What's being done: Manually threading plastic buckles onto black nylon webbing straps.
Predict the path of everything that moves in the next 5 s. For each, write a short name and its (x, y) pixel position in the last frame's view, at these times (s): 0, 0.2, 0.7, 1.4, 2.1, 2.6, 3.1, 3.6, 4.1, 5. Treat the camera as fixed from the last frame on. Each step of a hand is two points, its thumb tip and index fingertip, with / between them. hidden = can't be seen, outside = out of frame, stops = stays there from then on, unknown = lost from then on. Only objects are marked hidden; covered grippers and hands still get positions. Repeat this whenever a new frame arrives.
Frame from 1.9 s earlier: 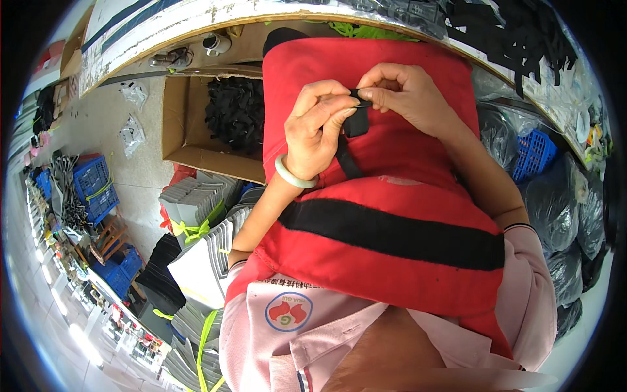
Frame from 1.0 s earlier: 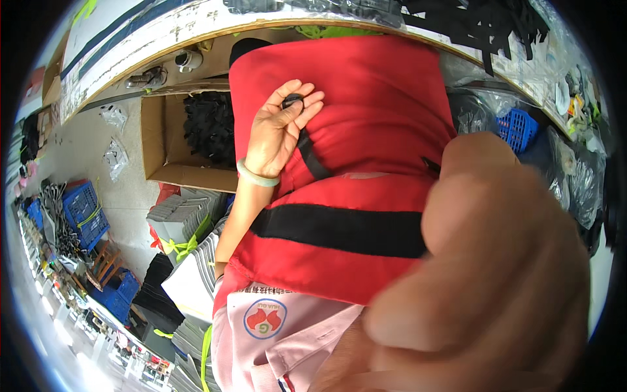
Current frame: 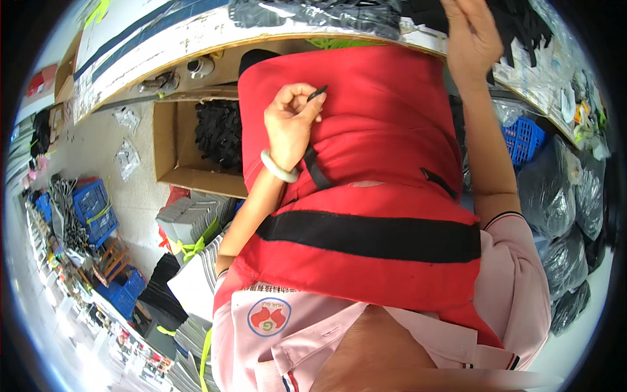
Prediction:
black plastic buckle: (317, 93) (318, 90) (322, 94) (323, 85) (324, 87) (331, 90) (330, 91) (331, 110) (335, 121) hidden
black webbing strap: (392, 75) (373, 98) (364, 119) (358, 113) (338, 79) (340, 107) (331, 97) (328, 114) (333, 105) hidden
left hand: (329, 96)/(322, 92) (322, 92)/(317, 86) (324, 104)/(323, 90) (323, 98)/(291, 60) (308, 90)/(319, 87) (321, 96)/(324, 86) (327, 101)/(323, 88) (326, 118)/(328, 107) (329, 126)/(332, 116) (246, 113)/(235, 91)
right hand: (467, 10)/(466, 3) (357, 64)/(351, 57) (336, 97)/(338, 108) (338, 82)/(330, 76) (337, 81)/(332, 73) (342, 97)/(343, 103) (342, 90)/(338, 94) (337, 97)/(338, 106) (340, 89)/(338, 92) (317, 120)/(316, 122)

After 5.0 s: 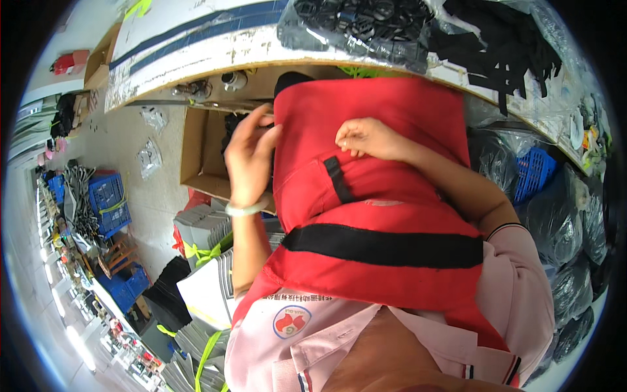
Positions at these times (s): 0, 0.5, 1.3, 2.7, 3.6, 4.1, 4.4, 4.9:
handful of black plastic buckles: hidden outside outside (352, 120) (358, 125) (352, 123) (354, 118) (351, 124)
black plastic buckle: hidden hidden hidden (364, 91) (387, 112) (382, 107) (379, 108) (375, 108)
black webbing strap: hidden hidden hidden (463, 52) (447, 101) (423, 128) (411, 141) (401, 132)
left hand: (276, 131)/(267, 110) (377, 21)/outside outside (354, 93)/(364, 94) (382, 115)/(380, 120) (379, 113)/(375, 109) (375, 114)/(374, 109) (374, 120)/(370, 113)
right hand: (340, 144)/(339, 145) (351, 131)/(350, 134) (350, 131)/(349, 133) (412, 105)/(409, 99) (436, 79)/(432, 71) (406, 100)/(401, 104) (393, 112)/(390, 121) (389, 107)/(383, 92)

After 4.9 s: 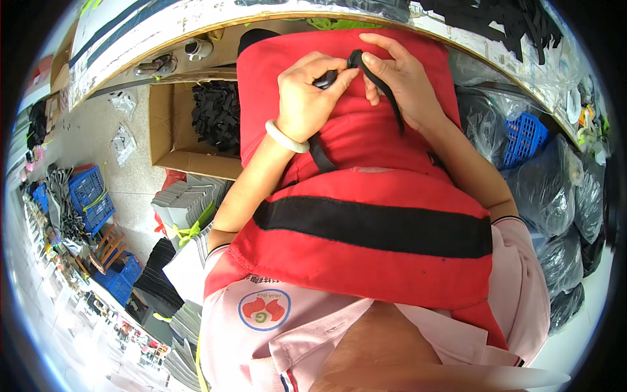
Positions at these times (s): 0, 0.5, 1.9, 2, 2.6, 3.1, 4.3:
handful of black plastic buckles: (325, 79) (329, 89) (315, 97) (314, 99) (203, 138) (298, 134) (323, 103)
black plastic buckle: (354, 61) (349, 63) (354, 84) (354, 87) (244, 126) hidden hidden
black webbing strap: (384, 87) (375, 82) (351, 95) (351, 94) (252, 115) hidden hidden
black plastic buckle: hidden hidden hidden hidden hidden (313, 85) (341, 65)
left hand: (352, 75)/(347, 67) (348, 75)/(343, 67) (346, 88)/(348, 80) (347, 93)/(350, 84) (231, 127)/(223, 107) (320, 107)/(319, 75) (340, 72)/(346, 72)
right hand: (369, 59)/(362, 44) (364, 56)/(349, 53) (362, 68)/(354, 73) (359, 74)/(353, 80) (311, 100)/(305, 92) (319, 73)/(312, 75) (409, 34)/(402, 22)

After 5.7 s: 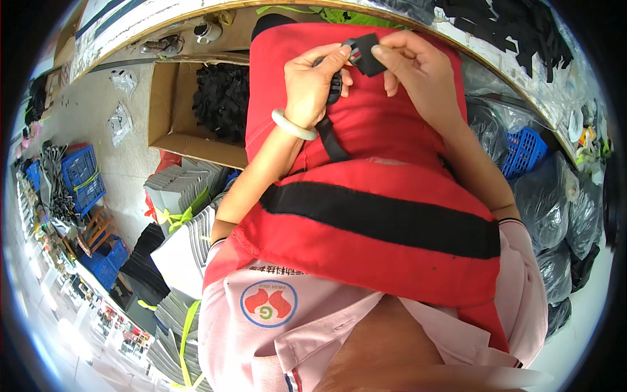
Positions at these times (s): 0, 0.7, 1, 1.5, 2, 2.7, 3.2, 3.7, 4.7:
handful of black plastic buckles: (333, 86) (338, 103) (333, 106) (206, 143) (305, 126) (318, 99) (334, 116) (317, 92) hidden
black plastic buckle: (351, 51) (363, 76) (363, 83) (202, 84) hidden hidden hidden hidden hidden
black webbing strap: (367, 55) (361, 82) (360, 76) (211, 75) hidden hidden hidden hidden hidden
black plastic buckle: hidden hidden hidden hidden (327, 82) (328, 69) (351, 92) (331, 60) (363, 57)
black webbing strap: hidden hidden hidden hidden hidden (484, 32) (476, 29) (414, 83) (382, 76)
left hand: (345, 50)/(350, 50) (355, 79)/(360, 71) (353, 86)/(358, 78) (223, 112)/(212, 88) (332, 101)/(331, 62) (330, 69)/(336, 67) (348, 91)/(355, 89) (323, 55)/(333, 59) (359, 73)/(355, 60)
right hand: (378, 58)/(377, 57) (373, 64)/(369, 72) (372, 62)/(368, 63) (331, 84)/(323, 75) (337, 79)/(332, 81) (466, 34)/(468, 26) (486, 36)/(489, 33) (406, 47)/(398, 41) (372, 49)/(363, 54)

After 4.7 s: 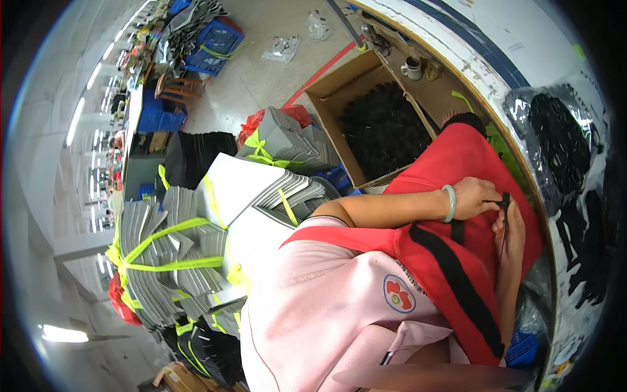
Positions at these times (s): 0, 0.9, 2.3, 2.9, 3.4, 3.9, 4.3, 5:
handful of black plastic buckles: hidden (479, 182) (464, 197) (469, 186) (474, 177) (469, 173) (469, 202) (477, 218)
black plastic buckle: (505, 201) (500, 191) (484, 214) (453, 194) hidden hidden hidden hidden
black webbing strap: (506, 221) (497, 207) (486, 214) (466, 189) hidden hidden hidden hidden
black plastic buckle: hidden hidden hidden hidden hidden (480, 191) (488, 195) (498, 217)
black webbing strap: hidden hidden hidden hidden hidden hidden (568, 241) (510, 242)
left hand: (495, 208)/(500, 199) (498, 189)/(499, 186) (478, 212)/(484, 210) (445, 183)/(451, 182) (484, 160)/(494, 168) (481, 149)/(487, 162) (487, 194)/(485, 203) (498, 207)/(488, 220)
right hand: (512, 201)/(504, 199) (501, 201)/(497, 206) (498, 205)/(493, 206) (481, 196)/(482, 187) (467, 201)/(459, 203) (486, 199)/(481, 203) (515, 214)/(513, 211) (506, 221)/(503, 211)

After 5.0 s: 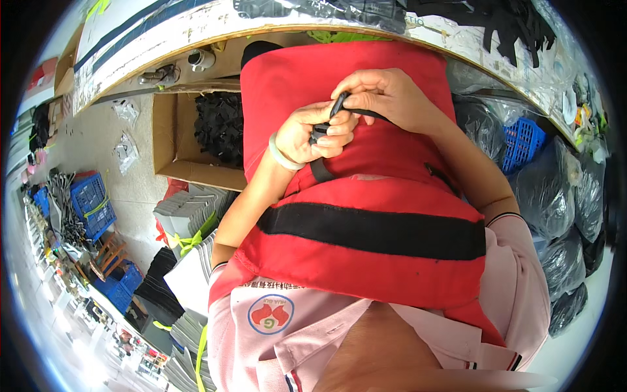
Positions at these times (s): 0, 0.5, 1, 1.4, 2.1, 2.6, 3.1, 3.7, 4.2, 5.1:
handful of black plastic buckles: (319, 132) (301, 98) (307, 102) (309, 114) (312, 107) hidden hidden (312, 119) (313, 137) (306, 112)
black plastic buckle: (340, 104) (327, 82) (327, 79) (326, 84) (327, 82) (338, 109) (314, 132) hidden hidden hidden
black webbing strap: (372, 115) (371, 89) (358, 101) (353, 104) (328, 88) (332, 98) (309, 117) hidden hidden hidden
black plastic buckle: hidden hidden hidden hidden hidden hidden hidden hidden (331, 109) (324, 84)
left hand: (329, 96)/(332, 120) (328, 89)/(331, 88) (329, 92)/(324, 85) (320, 89)/(325, 87) (325, 91)/(325, 79) (333, 117)/(337, 104) (300, 137)/(308, 129) (303, 93)/(303, 70) (317, 106)/(332, 117) (314, 86)/(320, 90)
right hand: (351, 97)/(339, 91) (351, 67)/(349, 75) (343, 77)/(335, 80) (338, 79)/(328, 81) (338, 82)/(342, 93) (343, 82)/(340, 84) (320, 99)/(318, 90) (313, 106)/(307, 103) (337, 98)/(329, 93) (430, 8)/outside

